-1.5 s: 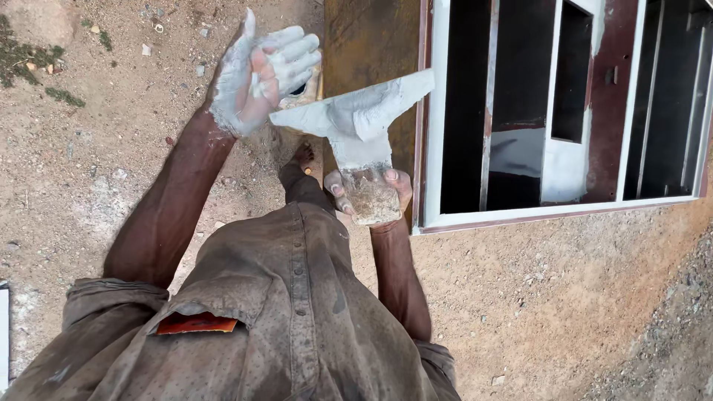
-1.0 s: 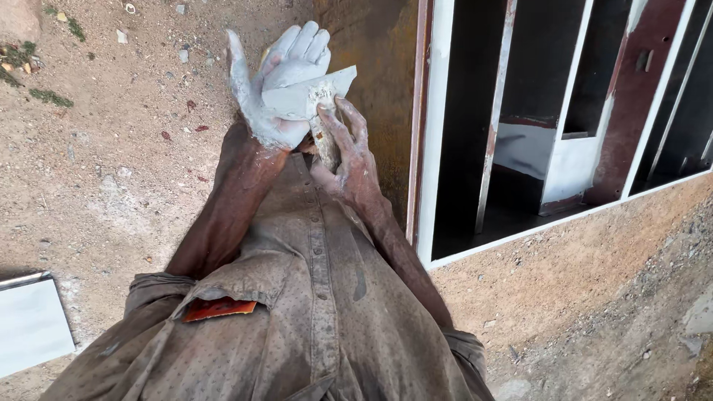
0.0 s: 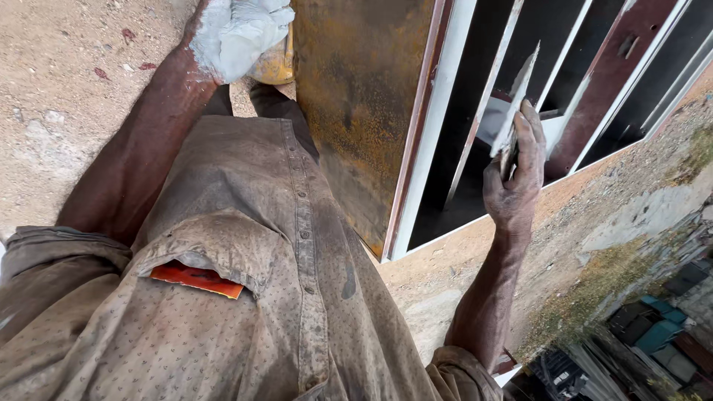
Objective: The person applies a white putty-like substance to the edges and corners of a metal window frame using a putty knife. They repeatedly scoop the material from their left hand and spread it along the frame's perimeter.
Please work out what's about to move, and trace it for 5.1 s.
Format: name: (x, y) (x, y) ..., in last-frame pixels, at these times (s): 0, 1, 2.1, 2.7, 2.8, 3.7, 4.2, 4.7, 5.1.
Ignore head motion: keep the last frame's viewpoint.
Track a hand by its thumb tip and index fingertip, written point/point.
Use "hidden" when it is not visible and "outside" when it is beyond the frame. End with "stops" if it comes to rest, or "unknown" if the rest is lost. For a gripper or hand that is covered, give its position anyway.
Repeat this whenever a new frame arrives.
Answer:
wide metal putty knife: (514, 114) (510, 71) (535, 55) (563, 36) (543, 39) (550, 74) outside outside outside
left hand: outside (313, 96)/(316, 87) (343, 83)/(345, 74) (355, 78)/(358, 69) (358, 76)/(360, 67) (346, 84)/(351, 77) (340, 79)/(344, 70) (346, 74)/(350, 54) (313, 55)/(323, 64)
right hand: (501, 163)/(517, 120) (512, 100)/(511, 71) (559, 75)/(539, 58) (584, 59)/(565, 41) (581, 67)/(558, 48) (592, 89)/(555, 76) (574, 18)/outside (574, 17)/outside (607, 5)/outside

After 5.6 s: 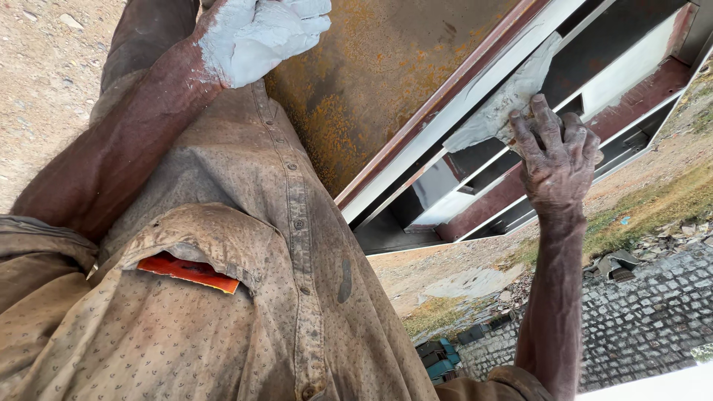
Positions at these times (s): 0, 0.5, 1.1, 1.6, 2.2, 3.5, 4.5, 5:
wide metal putty knife: (510, 109) (499, 89) (496, 91) (533, 96) (488, 99) (344, 78) (334, 142) (294, 122)
left hand: outside/(290, 10) outside outside/(281, 4) outside outside outside outside outside
right hand: (525, 142)/(513, 114) (518, 130)/(508, 104) (519, 139)/(505, 111) (529, 146)/(540, 112) (509, 144)/(498, 118) (320, 132)/(361, 84) (322, 148)/(335, 142) (293, 97)/(296, 128)

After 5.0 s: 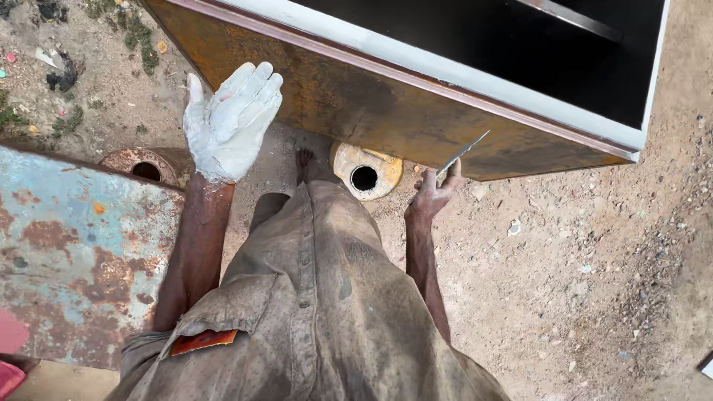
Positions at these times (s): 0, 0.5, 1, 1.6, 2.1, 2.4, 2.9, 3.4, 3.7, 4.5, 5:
wide metal putty knife: (451, 163) (337, 137) (315, 70) (421, 92) (399, 163) (393, 197) (328, 138) (454, 160) (451, 153) outside outside
left hand: (185, 79)/(249, 64) outside outside outside outside/(372, 51) (285, 21)/(352, 73) (275, 28)/(344, 31) (344, 93)/(413, 86) (386, 80)/(404, 88) (264, 118)/(286, 137) (348, 176)/(347, 162)
right hand: (430, 169)/(457, 157) (299, 157)/(343, 143) (275, 82)/(322, 78) (383, 95)/(427, 100) (393, 201)/(396, 158) (399, 227)/(390, 191) (314, 193)/(334, 144) (476, 189)/(452, 168) (462, 184)/(452, 149) (500, 11)/outside outside

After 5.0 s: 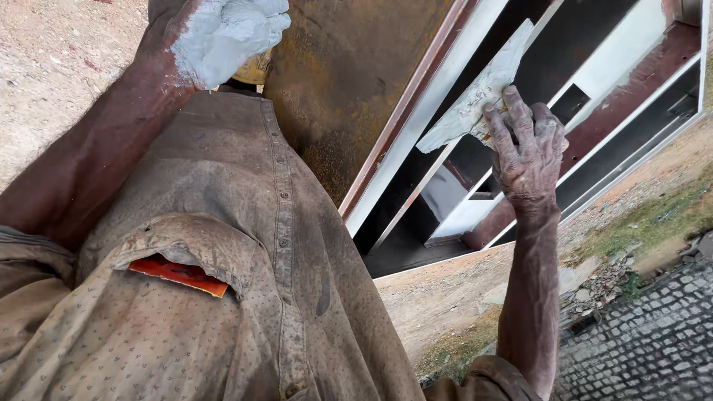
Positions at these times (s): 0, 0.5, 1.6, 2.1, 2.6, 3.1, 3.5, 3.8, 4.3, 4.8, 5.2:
wide metal putty knife: (486, 100) (472, 82) (486, 95) (490, 101) (480, 103) (507, 134) (514, 59) (500, 46) (505, 40) (530, 40) (525, 41)
left hand: (245, 8)/(264, 8) (206, 27)/(239, 29) (242, 35)/(282, 35) (258, 44)/(287, 49) (248, 59)/(280, 61) (232, 43)/(271, 46) (218, 28)/(248, 36) (216, 38)/(239, 36) (224, 40)/(250, 38) (237, 38)/(266, 39) (228, 40)/(267, 41)
right hand: (502, 133)/(491, 107) (490, 116)/(479, 93) (508, 136)/(492, 110) (522, 141)/(502, 114) (508, 141)/(490, 118) (533, 162)/(512, 133) (534, 88)/(528, 61) (515, 83)/(510, 56) (526, 77)/(520, 49) (575, 83)/(553, 60) (567, 87)/(540, 58)

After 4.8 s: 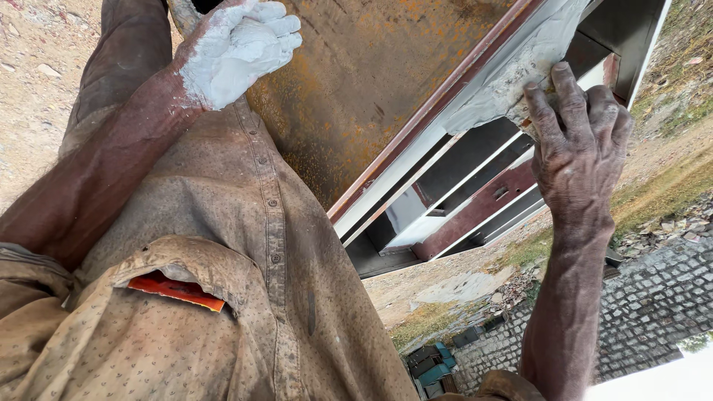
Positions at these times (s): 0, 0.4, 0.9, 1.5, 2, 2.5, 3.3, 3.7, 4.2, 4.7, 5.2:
wide metal putty knife: (521, 78) (520, 78) (511, 81) (508, 94) (484, 106) (509, 122) (515, 54) (526, 34) (538, 44) (587, 52) (552, 47)
left hand: (248, 4)/(276, 13) (235, 3)/(274, 15) (237, 5)/(271, 13) outside/(275, 9) outside/(267, 10) outside outside outside/(252, 0) outside/(260, 1) stops
right hand: (549, 124)/(537, 100) (545, 126)/(529, 96) (543, 133)/(529, 110) (527, 148)/(518, 114) (503, 150)/(494, 122) (517, 151)/(519, 121) (520, 92)/(525, 60) (538, 71)/(543, 41) (559, 84)/(555, 51) (590, 93)/(586, 60) (580, 94)/(571, 69)

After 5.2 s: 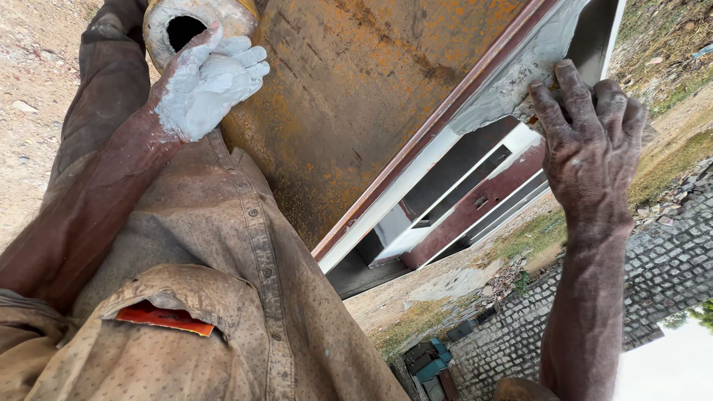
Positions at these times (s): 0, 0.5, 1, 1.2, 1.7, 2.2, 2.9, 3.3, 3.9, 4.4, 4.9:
wide metal putty knife: (524, 78) (519, 76) (556, 101) (526, 96) (519, 93) (523, 155) (340, 146) (323, 137) (287, 141) (297, 162) (290, 105)
left hand: (209, 30)/(244, 43) (207, 25)/(245, 35) (202, 13)/(244, 28) (212, 22)/(253, 35) (202, 21)/(239, 35) (207, 21)/(249, 33) (302, 7)/(369, 45) outside unknown
right hand: (552, 120)/(542, 98) (554, 116)/(540, 92) (562, 140)/(562, 114) (551, 142)/(542, 120) (548, 135)/(538, 112) (552, 174)/(541, 149) (309, 182)/(335, 152) (298, 157)/(337, 125) (268, 161)/(290, 143) (287, 144)/(307, 169) (284, 56)/(278, 98)

